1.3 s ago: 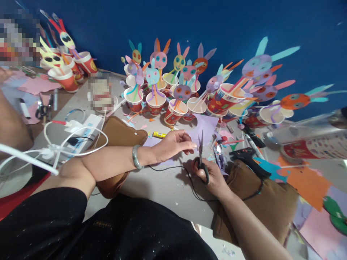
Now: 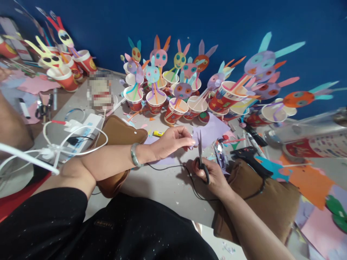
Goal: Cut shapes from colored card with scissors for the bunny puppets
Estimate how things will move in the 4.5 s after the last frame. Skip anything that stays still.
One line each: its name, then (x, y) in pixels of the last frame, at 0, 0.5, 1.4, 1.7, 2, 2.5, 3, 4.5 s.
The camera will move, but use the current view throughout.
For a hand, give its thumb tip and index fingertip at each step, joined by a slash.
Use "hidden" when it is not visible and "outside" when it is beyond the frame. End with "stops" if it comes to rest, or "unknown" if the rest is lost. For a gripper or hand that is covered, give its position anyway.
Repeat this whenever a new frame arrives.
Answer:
purple card piece: (210, 131) (212, 134) (213, 139) (213, 142) (214, 142) (214, 142) (212, 148) (192, 140)
left hand: (198, 142)/(188, 140) (196, 140)/(188, 139) (195, 139)/(188, 138) (195, 142)/(189, 140) (195, 142)/(188, 139) (201, 148)/(192, 142) (198, 145)/(191, 143) (199, 144)/(187, 144)

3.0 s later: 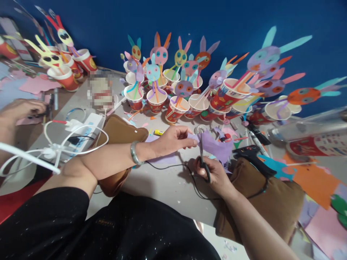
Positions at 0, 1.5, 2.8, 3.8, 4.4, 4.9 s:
purple card piece: (215, 147) (194, 139) (196, 135) (195, 135) (196, 135) (195, 138)

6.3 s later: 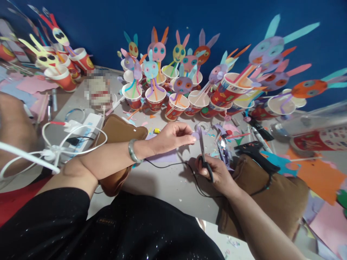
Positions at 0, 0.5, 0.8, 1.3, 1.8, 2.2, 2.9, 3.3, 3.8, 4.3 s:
left hand: (198, 140)/(188, 141) (198, 140)/(186, 140) (198, 140)/(188, 140) (200, 143)/(190, 143) (203, 143)/(193, 145) (204, 144)/(191, 145) (199, 141)/(189, 142) (199, 140)/(189, 142) (197, 138)/(189, 140) (196, 136)/(189, 137)

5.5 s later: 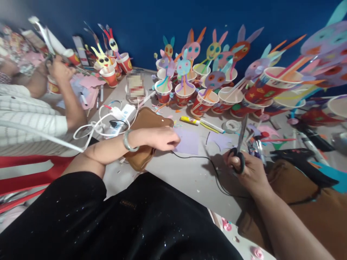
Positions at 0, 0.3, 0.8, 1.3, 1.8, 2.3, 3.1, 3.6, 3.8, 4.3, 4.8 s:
black-handled scissors: (239, 147) (236, 149) (234, 147) (232, 145) (231, 144) (232, 145) (231, 145) stops
left hand: (175, 148)/(170, 149) (164, 141)/(161, 144) (156, 138)/(153, 141) (155, 152)/(153, 147) (138, 143)/(146, 143) (148, 147)/(155, 150) (155, 145)/(153, 147) (158, 141)/(155, 144) (157, 138)/(155, 142) (157, 141)/(154, 143) (157, 148)/(153, 148)
right hand: (229, 158)/(231, 165) (226, 155)/(229, 164) (219, 153)/(226, 162) (218, 150)/(226, 161) (218, 150)/(223, 161) (219, 152)/(224, 161) (218, 151)/(224, 162) stops

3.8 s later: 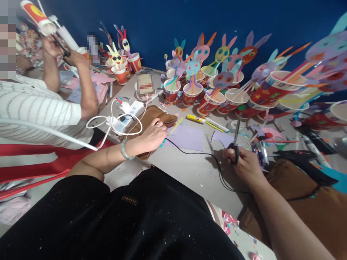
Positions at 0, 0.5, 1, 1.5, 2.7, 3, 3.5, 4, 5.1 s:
black-handled scissors: (235, 142) (236, 142) (234, 142) (237, 142) (233, 150) (237, 152) (243, 146) stops
small blue card circle: (161, 145) (161, 145) (162, 145) hidden (207, 171) (205, 170) (199, 171) (220, 179) (231, 180)
left hand: (163, 134)/(161, 138) (164, 136)/(161, 139) (163, 143)/(160, 143) (162, 142)/(159, 145) (202, 168)/(205, 170) (202, 165)/(204, 168) (200, 168)/(203, 168) (208, 171)/(210, 170) (214, 179)/(213, 182)
right hand: (223, 147)/(227, 158) (223, 147)/(229, 158) (222, 148)/(227, 158) (224, 148)/(229, 158) (230, 152)/(231, 167) (229, 155)/(236, 168) (231, 148)/(240, 161) (230, 148)/(239, 160) (230, 145)/(238, 159)

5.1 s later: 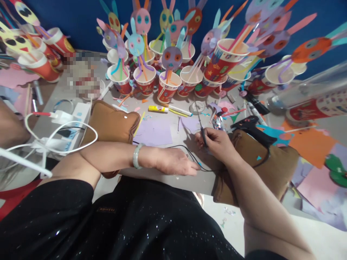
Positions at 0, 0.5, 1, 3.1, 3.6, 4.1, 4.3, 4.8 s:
black-handled scissors: (202, 129) (201, 129) (195, 130) (193, 156) (194, 171) (189, 173) (185, 173) (226, 126)
small blue card circle: (200, 165) hidden hidden hidden hidden hidden hidden (199, 136)
clear tape roll: (198, 106) (198, 106) (198, 106) hidden (185, 158) (183, 160) (182, 160) (186, 161)
right hand: (192, 133)/(202, 143) (193, 133)/(202, 143) (197, 135)/(202, 136) (199, 158)/(201, 160) (201, 171)/(200, 175) (196, 169)/(192, 174) (194, 171)/(191, 175) (204, 137)/(211, 140)

